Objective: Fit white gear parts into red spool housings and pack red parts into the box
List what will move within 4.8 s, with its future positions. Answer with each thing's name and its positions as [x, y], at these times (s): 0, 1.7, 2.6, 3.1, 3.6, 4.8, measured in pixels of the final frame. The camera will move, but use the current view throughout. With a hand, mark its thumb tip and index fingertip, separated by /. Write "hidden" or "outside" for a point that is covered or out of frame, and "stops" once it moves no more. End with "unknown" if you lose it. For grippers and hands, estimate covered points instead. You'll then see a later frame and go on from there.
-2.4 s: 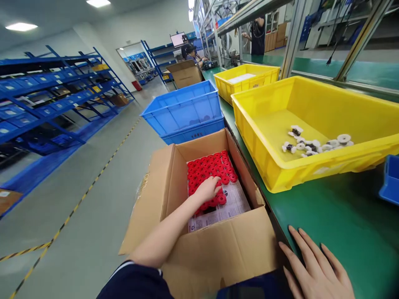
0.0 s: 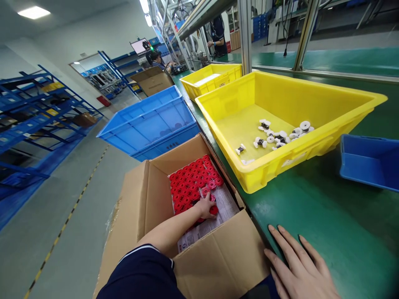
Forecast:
bunch of red spool housings: [209, 204] outside hidden hidden hidden hidden
left hand: [215, 219]/[215, 205] outside unknown

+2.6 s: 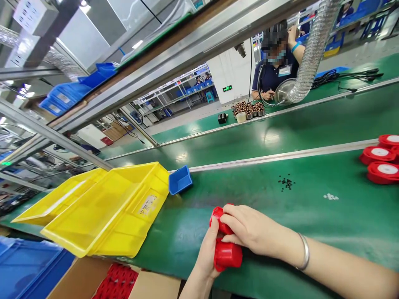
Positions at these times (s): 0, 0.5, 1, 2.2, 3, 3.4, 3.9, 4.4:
bunch of red spool housings: [226, 241] [224, 239] [214, 232] [217, 232] [221, 223] [207, 198] [213, 180] [208, 184]
flat red plastic parts: [204, 222] [232, 207] hidden hidden hidden [227, 238] [227, 235] [226, 244]
left hand: [216, 217]/[229, 217] [210, 214]/[230, 218] [202, 210]/[222, 212] [212, 217]/[223, 216] [222, 214]/[223, 209] [216, 204]/[209, 194] [221, 190]/[215, 170] [224, 218]/[231, 200]
right hand: [224, 239]/[220, 222] [232, 213]/[226, 203] [228, 239]/[219, 234] [221, 257]/[215, 253] [220, 249]/[216, 241] [224, 246]/[220, 234] [225, 245]/[221, 234] [223, 258]/[218, 243]

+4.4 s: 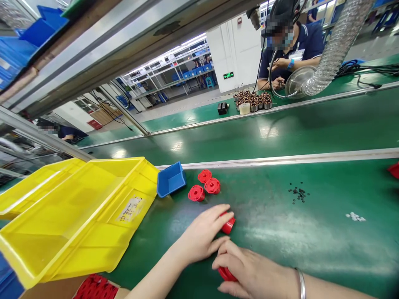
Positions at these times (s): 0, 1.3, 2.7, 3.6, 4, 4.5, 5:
flat red plastic parts: [227, 273] [189, 292] hidden hidden hidden hidden hidden
left hand: [225, 236]/[233, 214] [182, 262]/[210, 252] outside outside outside outside outside
right hand: [222, 294]/[216, 272] outside/[179, 295] outside/[123, 293] outside/[125, 293] stops

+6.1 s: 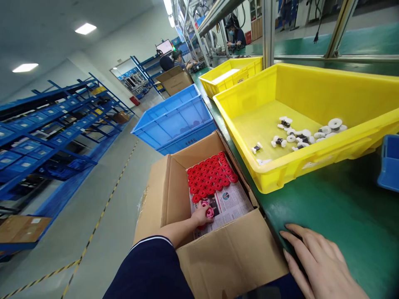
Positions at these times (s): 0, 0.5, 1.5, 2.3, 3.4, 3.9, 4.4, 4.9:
bunch of red spool housings: [206, 214] [206, 217] outside hidden hidden hidden hidden outside
left hand: [211, 214]/[210, 207] [214, 209]/[212, 205] outside/[365, 255] outside unknown
right hand: [287, 259]/[281, 236] [288, 259]/[283, 238] outside unknown

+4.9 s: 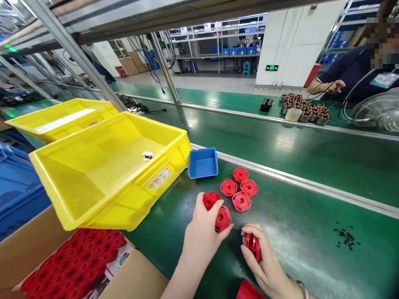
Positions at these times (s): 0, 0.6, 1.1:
flat red plastic parts: [253, 246] [258, 231] [248, 253]
bunch of red spool housings: [217, 211] [219, 203] [219, 203]
red spool housing: [249, 292] outside [218, 251]
left hand: [226, 222]/[224, 202] outside [208, 249]/[212, 241]
right hand: [247, 246]/[244, 233] [252, 225]/[248, 218] [242, 253]/[234, 247]

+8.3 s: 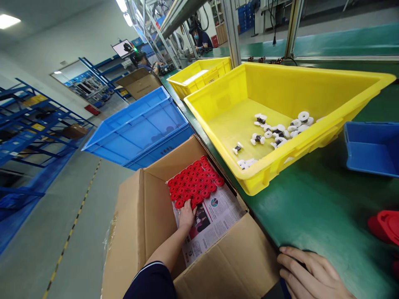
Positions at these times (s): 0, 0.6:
red spool housings: [190, 203] [210, 203]
left hand: [195, 206]/[191, 201] [213, 200]/[211, 198]

